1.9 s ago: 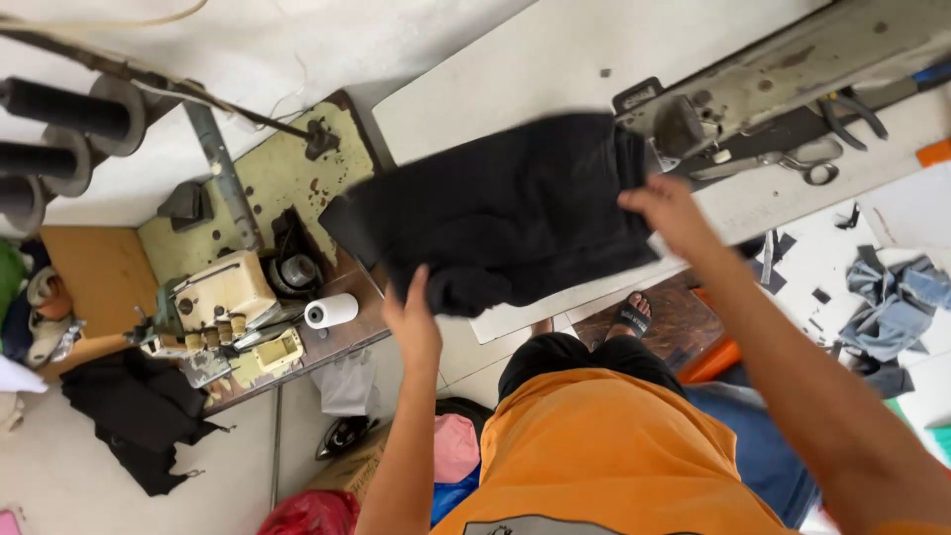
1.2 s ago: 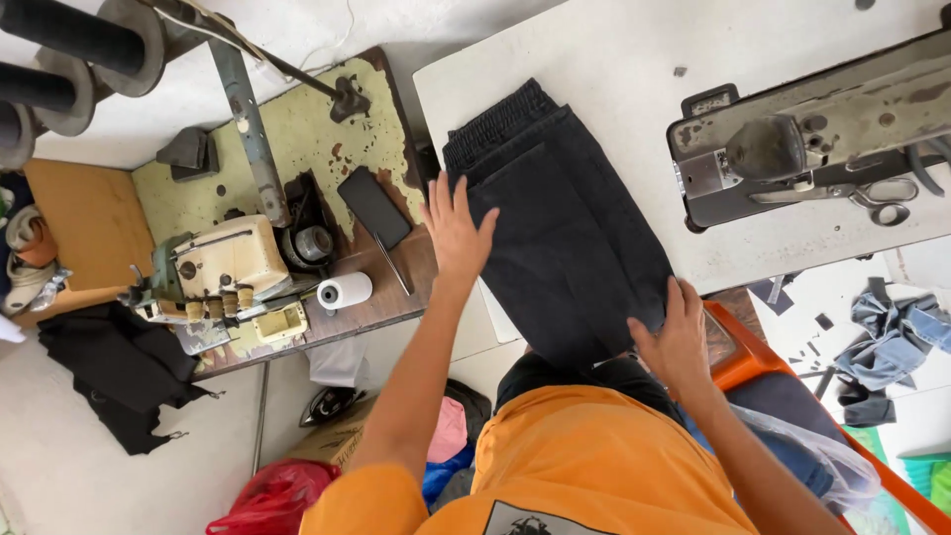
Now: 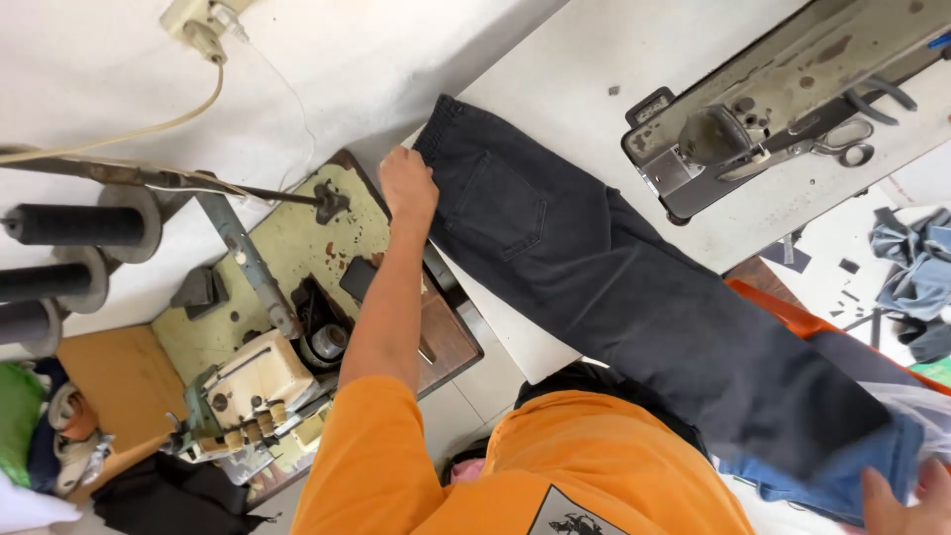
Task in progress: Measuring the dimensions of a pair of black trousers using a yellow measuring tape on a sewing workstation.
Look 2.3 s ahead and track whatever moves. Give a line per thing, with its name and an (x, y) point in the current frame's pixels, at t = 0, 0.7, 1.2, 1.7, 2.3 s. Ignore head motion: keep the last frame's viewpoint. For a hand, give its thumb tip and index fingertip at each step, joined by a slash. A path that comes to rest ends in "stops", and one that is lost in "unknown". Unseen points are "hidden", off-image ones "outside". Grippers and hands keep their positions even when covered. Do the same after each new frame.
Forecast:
black trousers: (624, 282) (665, 365) (916, 529) outside outside
left hand: (430, 170)/(417, 163) (719, 405)/(722, 392) (908, 499)/(857, 440) outside outside
right hand: (863, 472)/(950, 458) (726, 373)/(715, 348) outside (923, 498)/outside (742, 479)/(771, 479)

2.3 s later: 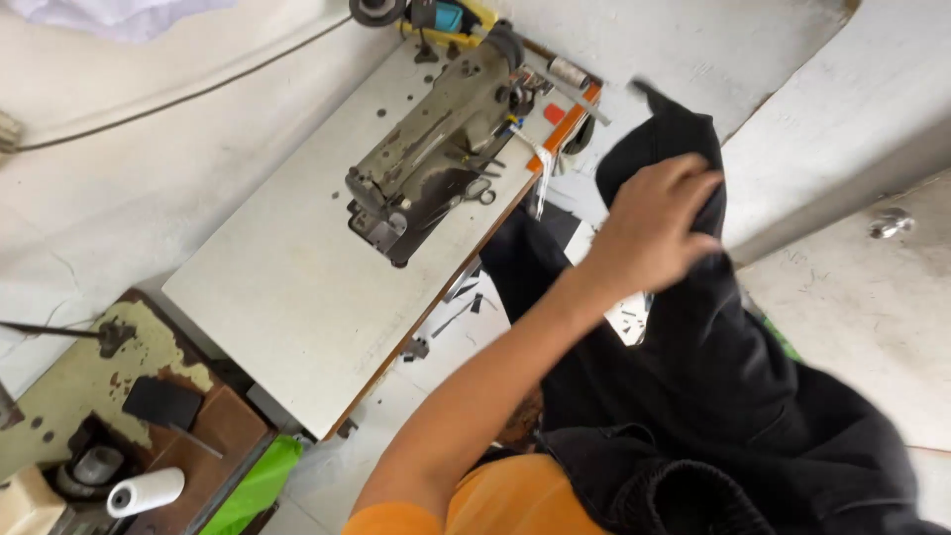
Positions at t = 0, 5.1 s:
black trousers: (713, 379) (509, 325)
left hand: (721, 251)/(719, 174) outside

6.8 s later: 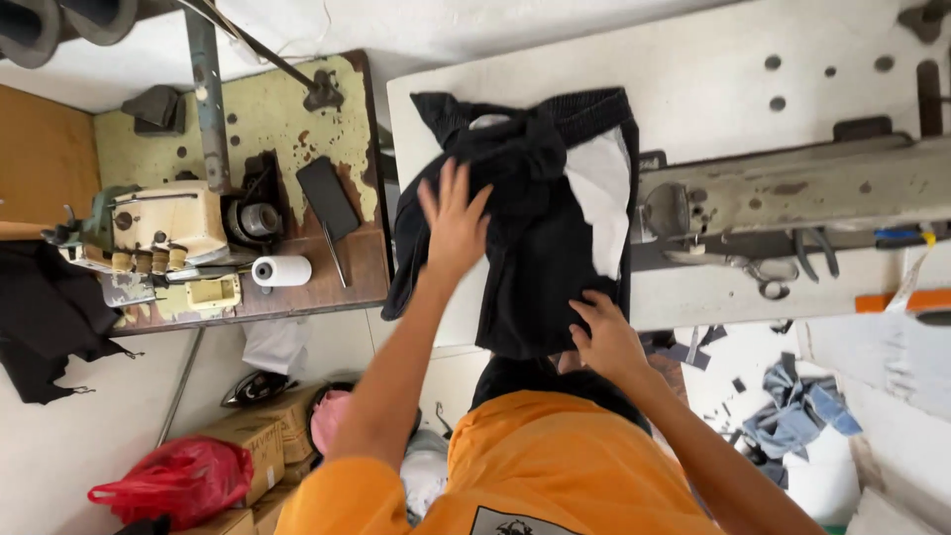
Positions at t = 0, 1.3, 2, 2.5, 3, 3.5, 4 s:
black trousers: (528, 223) (513, 199) (494, 207) (488, 184) (475, 185) (496, 198) (496, 192)
left hand: (486, 215)/(489, 185) (442, 212)/(448, 213) (441, 233)/(447, 232) (414, 177)/(425, 190) (378, 164)/(410, 181) (423, 213)/(419, 224) (403, 200)/(409, 208)
right hand: (574, 327)/(572, 302) (601, 288)/(605, 295) (602, 208)/(610, 207) (585, 158)/(586, 163) (576, 198)/(587, 213) (594, 282)/(592, 289) (596, 173)/(600, 187)

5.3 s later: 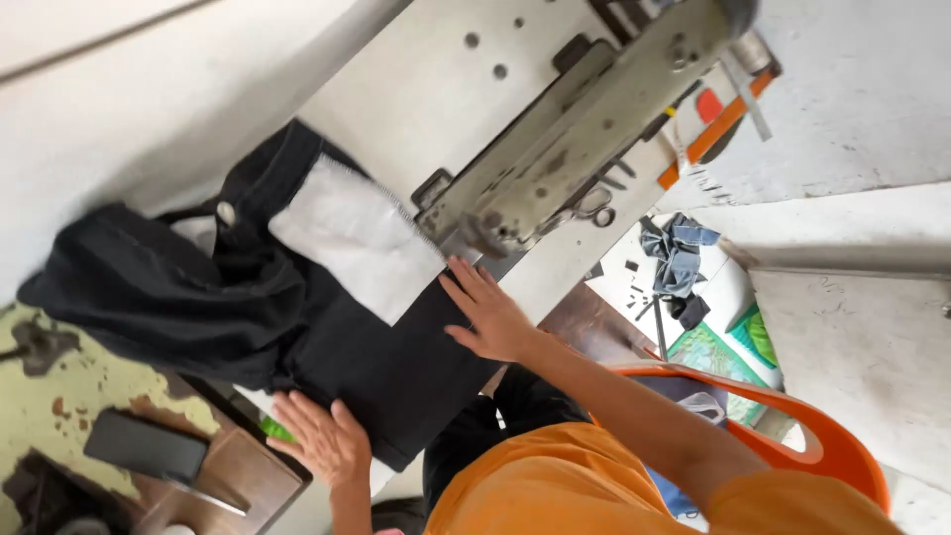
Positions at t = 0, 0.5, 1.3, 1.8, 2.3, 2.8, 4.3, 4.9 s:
black trousers: (305, 297) (342, 312) (342, 312) (342, 312) (342, 312) (342, 312) (319, 294) (319, 310)
yellow and white measuring tape: (687, 160) (656, 143) (401, 460) (315, 413) (390, 461) (445, 480) (440, 324) (425, 314)
dark-handled pliers: (614, 171) (614, 171) (505, 310) (425, 412) (456, 444) hidden hidden hidden
small wooden drawer: hidden hidden hidden hidden (443, 436) (423, 449) hidden hidden
left hand: (337, 401)/(289, 394) (525, 363)/(513, 343) (366, 468)/(374, 452) (352, 408)/(361, 391) (404, 466)/(423, 459) (392, 493)/(430, 474) (346, 351)/(309, 335) (340, 382)/(296, 363)
right hand: (446, 327)/(439, 278) (657, 172)/(654, 178) unknown

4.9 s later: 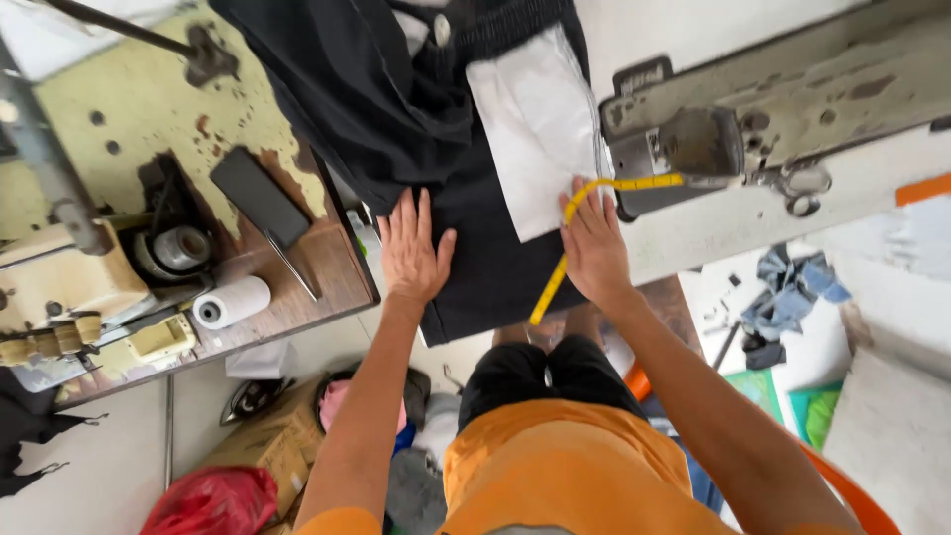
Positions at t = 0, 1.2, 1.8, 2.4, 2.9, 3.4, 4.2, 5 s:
yellow and white measuring tape: (574, 205) (439, 234) (476, 224) (502, 219) (505, 218) (512, 219) (520, 223) (507, 223)
black smartphone: (260, 196) (260, 196) (260, 196) (260, 196) (260, 196) (260, 196) (240, 177) (240, 197)
white tailor's chalk: hidden (378, 265) (381, 253) (384, 242) (383, 243) (346, 241) hidden (373, 255)
left hand: (453, 230)/(424, 190) (389, 248)/(384, 250) (388, 243)/(377, 240) (390, 240)/(379, 240) (386, 243)/(377, 244) (351, 245)/(345, 251) (268, 180)/(201, 177) (379, 245)/(371, 242)
right hand: (562, 226)/(559, 192) (449, 235)/(456, 235) (534, 217)/(534, 211) (603, 187)/(605, 179) (613, 184)/(610, 177) (602, 186)/(613, 186) stops

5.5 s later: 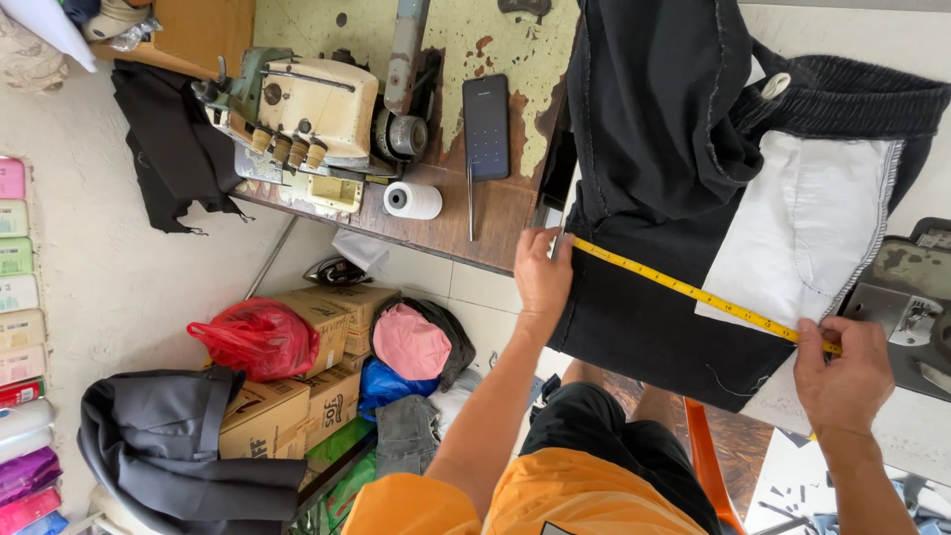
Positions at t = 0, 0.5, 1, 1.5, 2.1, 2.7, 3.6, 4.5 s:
left hand: (568, 236)/(559, 229) (493, 129)/(459, 125) (472, 157)/(461, 130) (565, 244)/(558, 230) (493, 133)/(452, 134) (483, 155)/(462, 131) (485, 147)/(466, 128) (596, 252)/(573, 231)

